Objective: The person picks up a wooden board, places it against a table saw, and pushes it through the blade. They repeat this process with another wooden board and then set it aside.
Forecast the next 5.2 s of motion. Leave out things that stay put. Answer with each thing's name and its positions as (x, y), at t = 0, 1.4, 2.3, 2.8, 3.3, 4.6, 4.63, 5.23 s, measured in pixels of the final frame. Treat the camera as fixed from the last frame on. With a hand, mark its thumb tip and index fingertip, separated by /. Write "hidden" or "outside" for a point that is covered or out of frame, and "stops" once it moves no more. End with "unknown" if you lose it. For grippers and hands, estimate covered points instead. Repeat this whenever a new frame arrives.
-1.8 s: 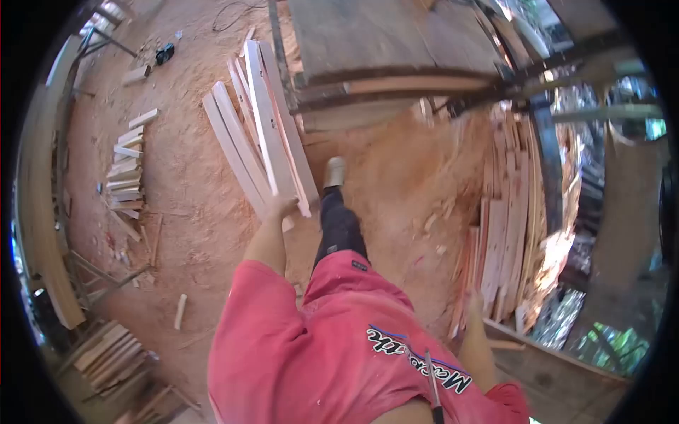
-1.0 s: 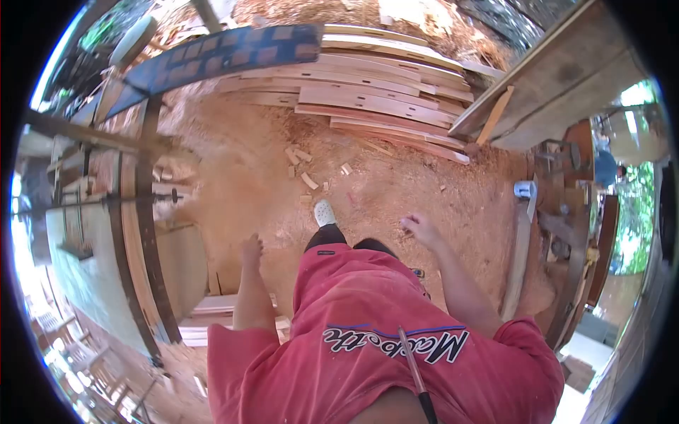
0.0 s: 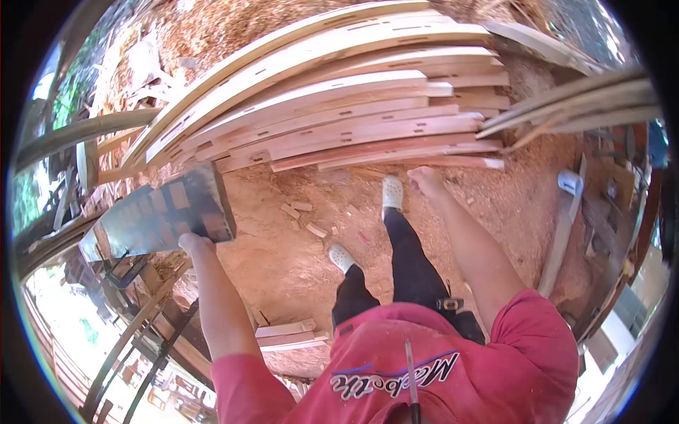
reddish wooden board with mortises: (316, 93) (358, 164) (364, 368) (325, 387) outside outside outside outside
left hand: (178, 228)/(185, 220) (179, 224)/(188, 213) (298, 389)/(284, 374) (360, 417)/(350, 411) outside outside outside outside
right hand: (409, 168)/(408, 173) (371, 168)/(373, 161) (429, 380)/(410, 367) (321, 419)/(310, 415) outside (215, 381)/(214, 376) (210, 381)/(210, 377) outside

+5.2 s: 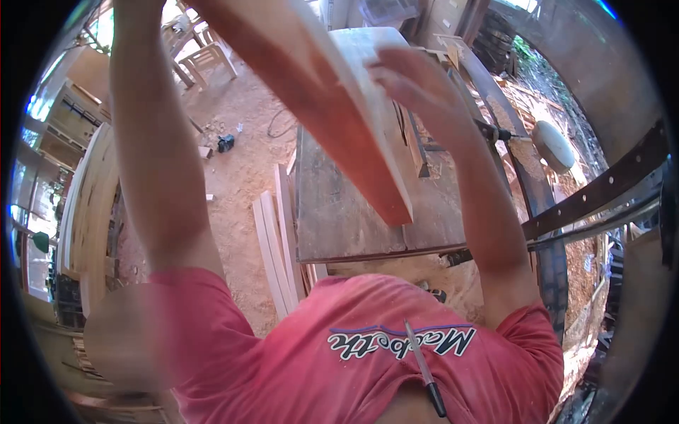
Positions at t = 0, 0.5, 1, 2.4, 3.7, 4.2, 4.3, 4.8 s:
reddish wooden board with mortises: (302, 74) (398, 94) (406, 60) (409, 83) (404, 83) stops
right hand: (384, 84)/(380, 63) (386, 14)/(376, 20) outside (412, 28)/(407, 21) (403, 24)/(402, 23) stops

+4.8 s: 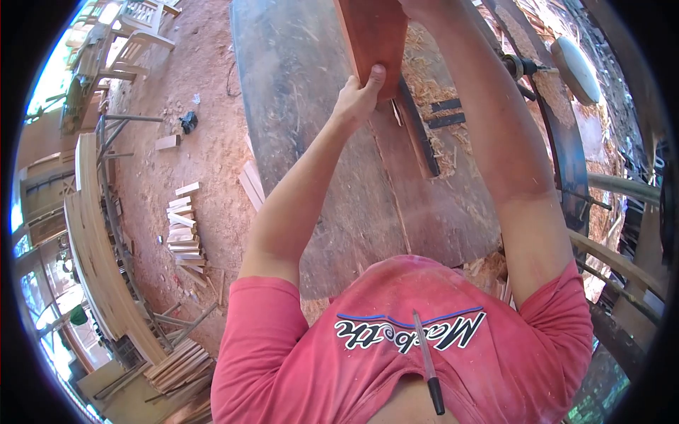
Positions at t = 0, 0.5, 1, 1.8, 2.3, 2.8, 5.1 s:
reddish wooden board with mortises: (376, 38) (364, 5) outside outside outside (82, 231) hidden
left hand: (379, 67)/(369, 78) (375, 56)/(365, 70) (369, 41)/(357, 60) (351, 8)/(346, 28) outside unknown
right hand: outside outside outside outside outside (172, 198)/(159, 156) unknown

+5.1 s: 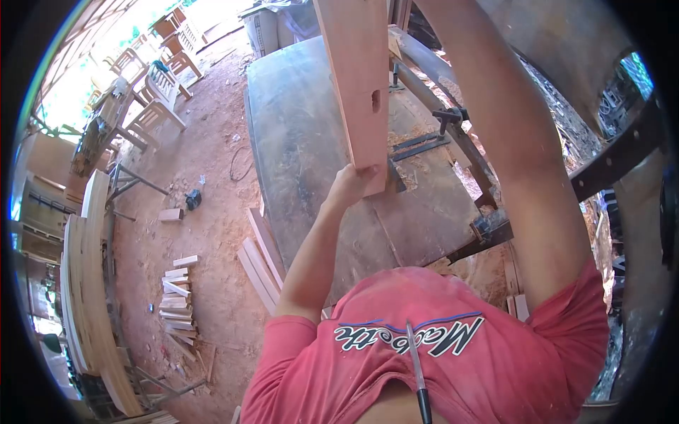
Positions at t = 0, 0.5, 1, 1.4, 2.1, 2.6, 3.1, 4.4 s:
reddish wooden board with mortises: hidden (361, 96) (359, 102) (361, 103) (356, 102) (354, 100) (349, 95) (338, 74)

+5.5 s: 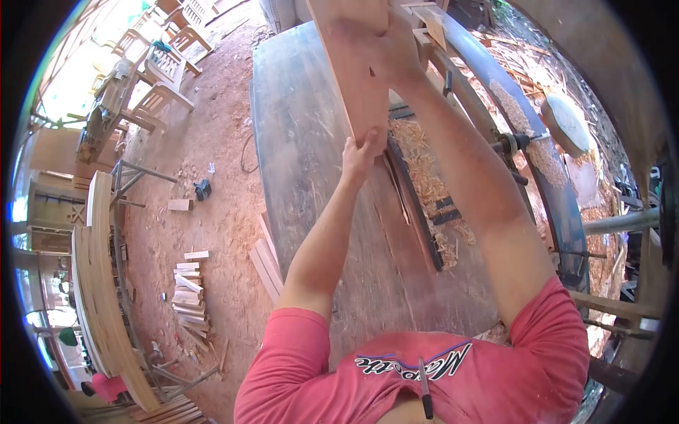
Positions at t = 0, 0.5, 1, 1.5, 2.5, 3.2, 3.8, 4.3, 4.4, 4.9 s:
reddish wooden board with mortises: (355, 64) (323, 17) hidden hidden (225, 391) outside stops
left hand: (374, 130)/(372, 134) (343, 102)/(340, 94) (275, 263)/(280, 251) (266, 378)/(282, 379) (309, 393)/(305, 387) (350, 389)/(338, 383) (386, 373)/(380, 371) (468, 364)/(459, 357) (492, 353)/(481, 347) (584, 331)/(578, 324)
right hand: (336, 29)/(340, 16) (305, 21)/(311, 8) (162, 229)/(180, 195) (195, 393)/(188, 371) (295, 351)/(302, 344) outside/(491, 423) outside outside outside (522, 410)/(519, 410)

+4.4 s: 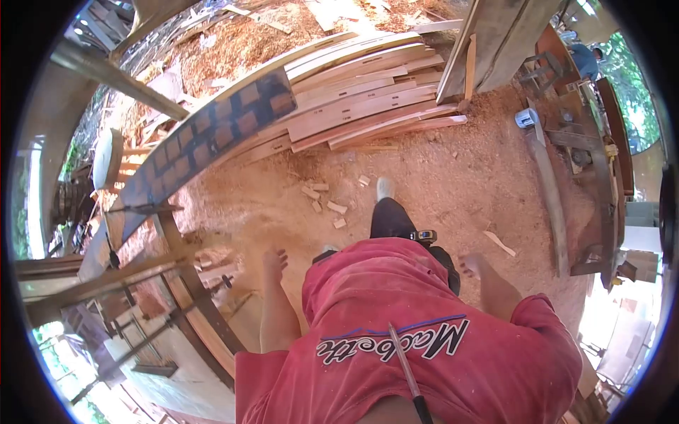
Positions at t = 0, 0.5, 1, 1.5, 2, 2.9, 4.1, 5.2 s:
pale wooden board with mortises: (345, 89) (345, 89) (321, 102) (321, 106) (366, 121) (350, 360) outside outside
left hand: (270, 241)/(275, 246) (234, 89)/(234, 97) (239, 88)/(243, 99) (239, 85)/(244, 95) (245, 86)/(246, 90) (370, 407)/(333, 387) outside outside
right hand: (457, 252)/(458, 258) (406, 103)/(406, 108) (333, 90)/(332, 87) (337, 91)/(333, 88) (373, 115)/(364, 113) (355, 301)/(341, 287) (210, 389)/(206, 386) (205, 385)/(195, 380)

